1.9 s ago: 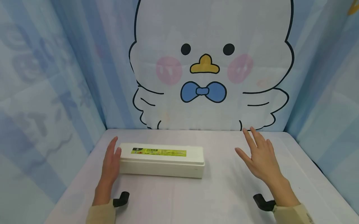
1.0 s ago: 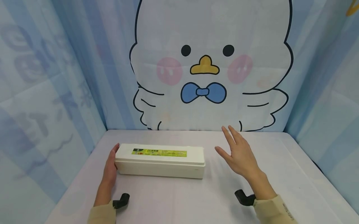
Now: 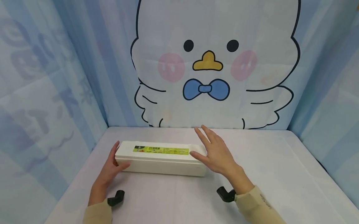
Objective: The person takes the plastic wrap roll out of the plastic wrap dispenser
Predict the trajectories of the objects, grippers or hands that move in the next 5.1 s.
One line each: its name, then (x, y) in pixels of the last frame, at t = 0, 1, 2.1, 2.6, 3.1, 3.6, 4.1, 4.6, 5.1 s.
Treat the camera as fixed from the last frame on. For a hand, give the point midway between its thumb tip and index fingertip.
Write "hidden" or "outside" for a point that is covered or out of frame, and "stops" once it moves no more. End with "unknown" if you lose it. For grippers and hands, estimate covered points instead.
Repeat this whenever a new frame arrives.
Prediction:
white dispenser lid with green label: (161, 152) (161, 152) (161, 152) (160, 152) (161, 152) (161, 151) (164, 145) (174, 138) (183, 134)
right hand: (194, 140) (181, 150) (179, 153) (179, 154) (179, 154) (179, 153) (183, 149) (192, 145) (201, 142)

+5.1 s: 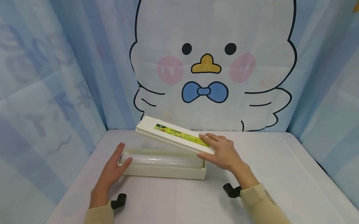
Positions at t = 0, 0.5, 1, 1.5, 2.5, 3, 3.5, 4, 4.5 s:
white dispenser lid with green label: (181, 136) (189, 134) (196, 134) (203, 134) (220, 135) (230, 137) (238, 140) (242, 146) (249, 149)
right hand: (200, 144) (207, 143) (213, 143) (221, 144) (238, 147) (248, 150) (254, 153) (259, 159) (264, 162)

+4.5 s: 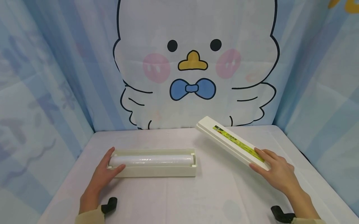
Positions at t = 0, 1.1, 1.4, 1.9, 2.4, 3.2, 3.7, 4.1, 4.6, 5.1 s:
white dispenser lid with green label: (237, 144) (252, 147) (253, 151) (255, 154) stops
right hand: (252, 155) (265, 159) (267, 162) (269, 164) (267, 166) (265, 170) (264, 166) (259, 161) (251, 152) (240, 148)

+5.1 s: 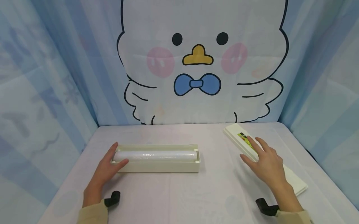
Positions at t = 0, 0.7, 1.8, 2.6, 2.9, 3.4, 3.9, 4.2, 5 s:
right hand: (245, 146) (234, 143) (214, 140) (202, 140) (197, 142) (188, 145) (184, 149) (183, 151) (182, 156)

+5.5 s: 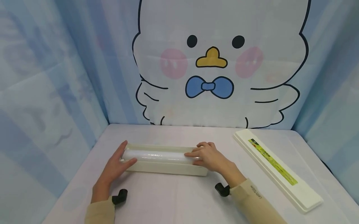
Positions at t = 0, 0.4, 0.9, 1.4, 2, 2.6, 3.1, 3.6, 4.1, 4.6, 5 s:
right hand: (190, 160) (190, 158) (190, 154) (190, 151) (190, 150) (186, 154) (186, 154) (184, 155) stops

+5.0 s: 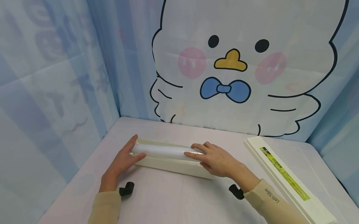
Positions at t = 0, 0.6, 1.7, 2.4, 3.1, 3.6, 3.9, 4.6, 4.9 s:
plastic wrap roll: (173, 152) (175, 151) (191, 145) (197, 145) (207, 144) (216, 142) (222, 141) (233, 149) (236, 153)
right hand: (194, 158) (197, 157) (214, 156) (221, 158) (231, 159) (241, 160) (245, 161) (251, 168) (254, 171)

